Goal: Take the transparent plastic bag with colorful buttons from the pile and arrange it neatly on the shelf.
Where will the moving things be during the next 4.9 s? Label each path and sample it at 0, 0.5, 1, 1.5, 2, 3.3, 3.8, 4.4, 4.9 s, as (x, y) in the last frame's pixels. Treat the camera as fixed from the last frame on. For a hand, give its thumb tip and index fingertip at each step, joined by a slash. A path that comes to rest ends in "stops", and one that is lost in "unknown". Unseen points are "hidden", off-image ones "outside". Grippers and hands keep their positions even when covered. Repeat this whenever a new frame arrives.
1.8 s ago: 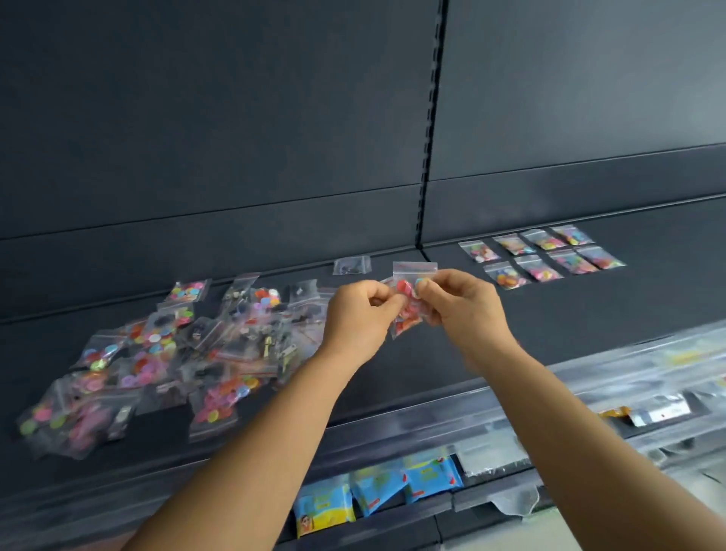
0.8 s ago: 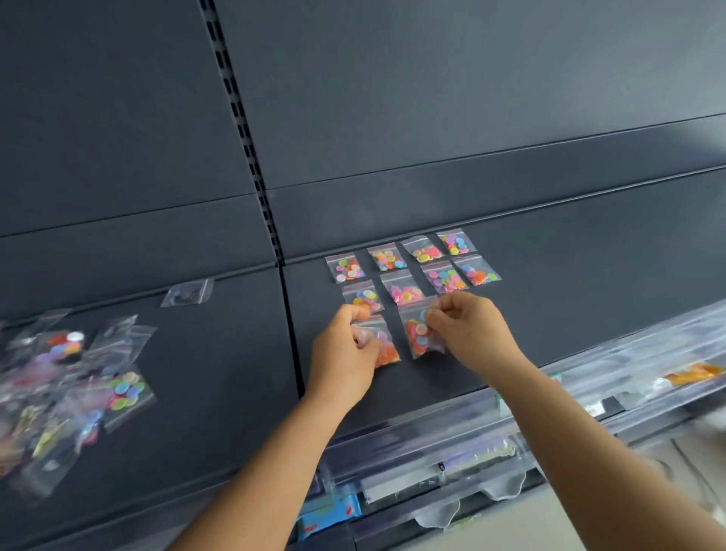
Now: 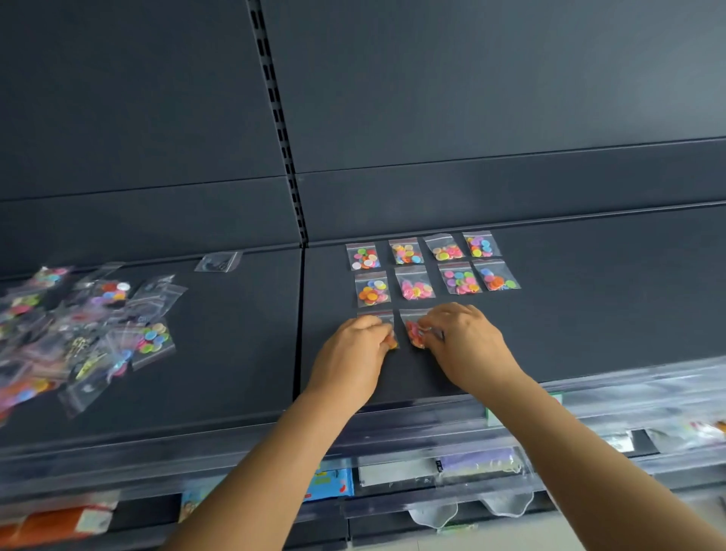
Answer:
clear bag of colorful buttons: hidden hidden hidden hidden hidden outside outside (71, 324) (428, 317)
clear bag of mostly pink buttons: hidden hidden hidden hidden hidden outside outside outside (465, 351)
left hand: (388, 335)/(392, 326) (390, 335)/(394, 311) (305, 349)/(292, 302) (23, 407)/(3, 354) outside outside outside (158, 306)/(154, 320) (436, 289)/(441, 301)
right hand: (427, 324)/(420, 323) (426, 319)/(423, 315) (323, 347)/(325, 302) (61, 396)/(66, 350) outside outside outside (171, 319)/(175, 323) (463, 305)/(457, 318)

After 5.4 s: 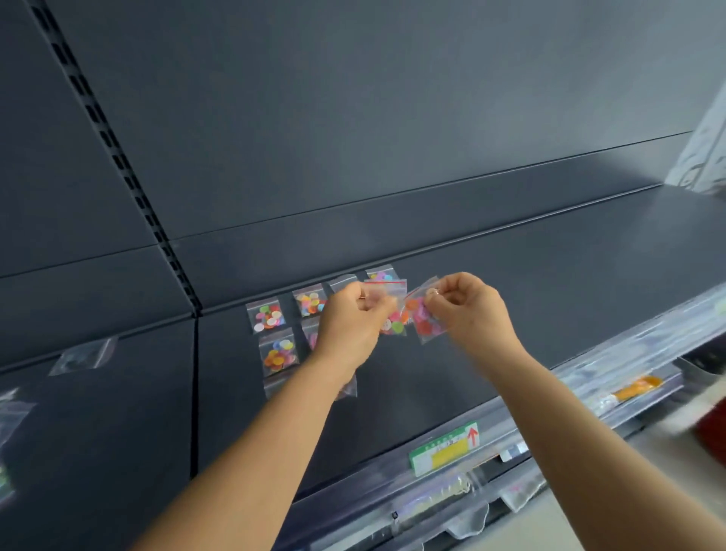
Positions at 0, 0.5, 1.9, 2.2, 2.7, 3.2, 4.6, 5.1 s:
clear bag of colorful buttons: (391, 309) (389, 352) (383, 361) stops
clear bag of mostly pink buttons: (425, 311) (420, 344) hidden (423, 342) stops
left hand: (392, 298)/(390, 297) (389, 335)/(379, 320) (374, 374)/(359, 342) (362, 384)/(355, 351) (354, 389)/(337, 352) (30, 534)/outside outside outside
right hand: (430, 296)/(431, 298) (423, 316)/(423, 320) (410, 360)/(397, 358) (394, 366)/(387, 370) (362, 387)/(347, 350) (64, 517)/(65, 436) outside outside

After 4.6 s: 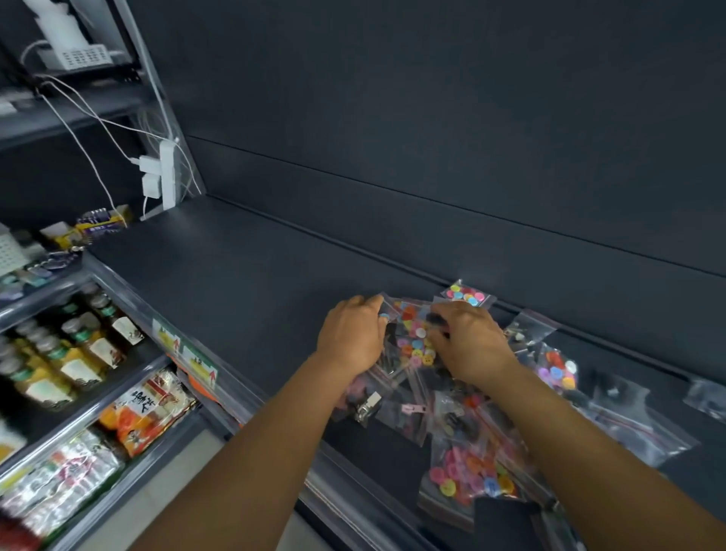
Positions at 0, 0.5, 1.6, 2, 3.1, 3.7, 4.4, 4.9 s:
clear bag of colorful buttons: (386, 315) (384, 317) (377, 310) (382, 296) outside outside outside outside
clear bag of colorful buttons: (415, 341) (415, 341) (397, 328) (393, 316) outside hidden hidden hidden
left hand: (382, 314)/(378, 293) (378, 311)/(375, 298) (358, 317)/(360, 301) (361, 298)/(365, 295) outside unknown
right hand: (427, 327)/(431, 311) (435, 322)/(430, 326) (396, 330)/(419, 324) (408, 315)/(410, 297) outside unknown

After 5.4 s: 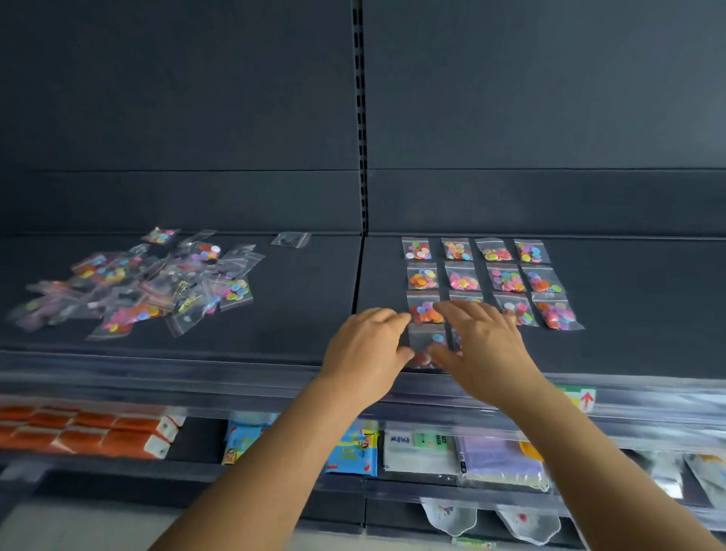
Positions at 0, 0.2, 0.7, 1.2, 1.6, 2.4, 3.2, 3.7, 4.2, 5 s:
clear bag of orange, blue and yellow buttons: (91, 266) (91, 266) (91, 266) (91, 266) (91, 266) (90, 268) (85, 247) (205, 261) (412, 304) (529, 350)
clear bag of red and blue buttons: hidden hidden hidden hidden hidden hidden (82, 235) (205, 251) (430, 291) (564, 346)
left hand: (415, 337)/(412, 298) (350, 329)/(342, 282) (146, 317)/(140, 277) (67, 301)/(61, 269) (56, 275)/(62, 267) (80, 264)/(75, 264) (70, 244)/(81, 242) (198, 258)/(201, 256) (401, 299)/(401, 300) (516, 331)/(509, 306)
right hand: (426, 340)/(431, 295) (359, 334)/(367, 281) (152, 316)/(166, 274) (91, 291)/(102, 259) (78, 272)/(83, 261) (103, 262)/(108, 262) (99, 238)/(105, 226) (223, 257)/(220, 256) (438, 289)/(422, 291) (573, 327)/(572, 320)

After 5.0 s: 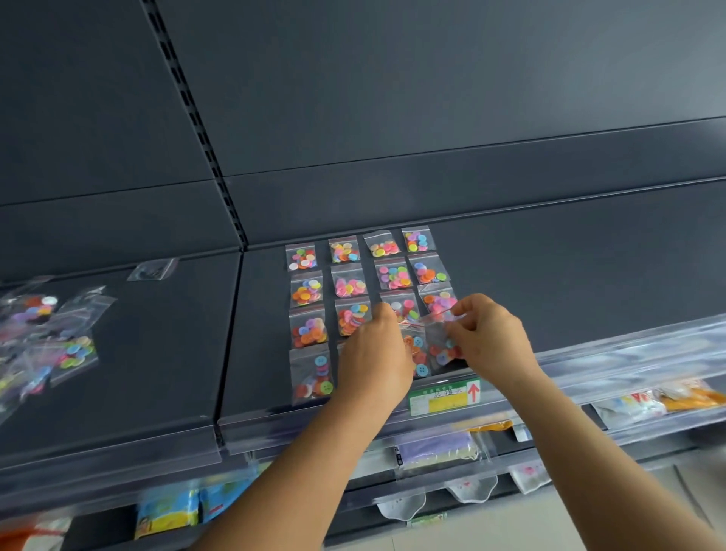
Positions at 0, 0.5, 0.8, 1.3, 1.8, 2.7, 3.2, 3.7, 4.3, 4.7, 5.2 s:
clear bag of pastel buttons: hidden hidden hidden hidden hidden hidden (19, 368) (34, 349) (44, 330) (167, 306) (389, 312)
clear bag of green, blue and pink buttons: (75, 354) (75, 354) (75, 354) (75, 354) (75, 354) (54, 359) (104, 350) (86, 351) (124, 322) (229, 279) (395, 255)
left hand: (399, 336)/(389, 310) (425, 351)/(428, 340) (428, 353)/(427, 345) (416, 350)/(410, 309) (194, 360)/(181, 314) outside (5, 372)/(10, 332) (36, 359)/(20, 316) (45, 325)/(47, 327) (162, 300)/(161, 292) (374, 272)/(373, 251)
right hand: (453, 319)/(453, 310) (445, 341)/(433, 333) (450, 343)/(446, 345) (419, 343)/(422, 304) (201, 367)/(206, 313) (29, 371)/(15, 364) (83, 360)/(98, 329) (66, 354)/(70, 326) (108, 309)/(102, 296) (222, 287)/(220, 275) (408, 247)/(419, 271)

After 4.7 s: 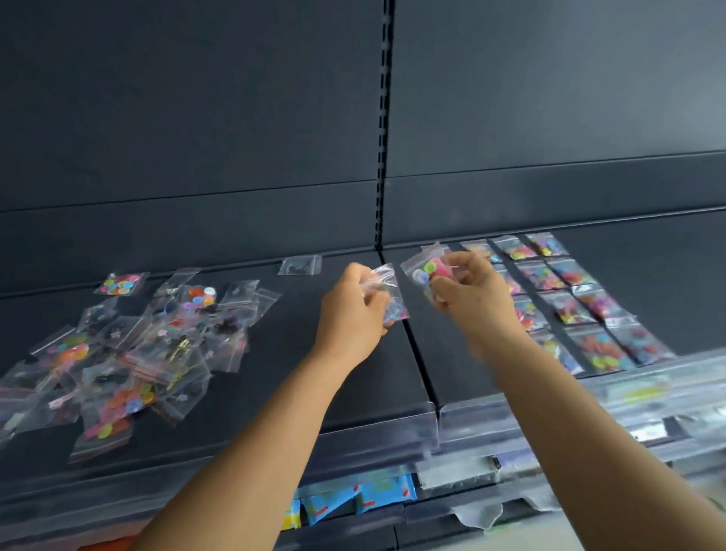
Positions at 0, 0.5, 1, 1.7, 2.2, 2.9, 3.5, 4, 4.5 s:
clear bag of pastel buttons: (387, 295) (586, 307) (561, 323) (593, 245) (585, 245) (572, 239) stops
clear bag of green, blue and pink buttons: (430, 273) (569, 257) (574, 263) (596, 243) (601, 237) stops
left hand: (377, 290)/(379, 282) (563, 271)/(570, 250) (576, 300)/(555, 275) (582, 237)/(592, 238) (573, 227)/(580, 230) (576, 254)/(579, 229) (578, 257)/(589, 225) (592, 248)/(590, 222) (501, 271)/(483, 233)
right hand: (433, 280)/(435, 268) (589, 249)/(602, 271) (585, 255)/(580, 263) (605, 233)/(606, 237) (615, 226)/(615, 221) (612, 243)/(591, 227) (612, 252)/(597, 227) (609, 243)/(593, 227) (517, 268)/(495, 235)

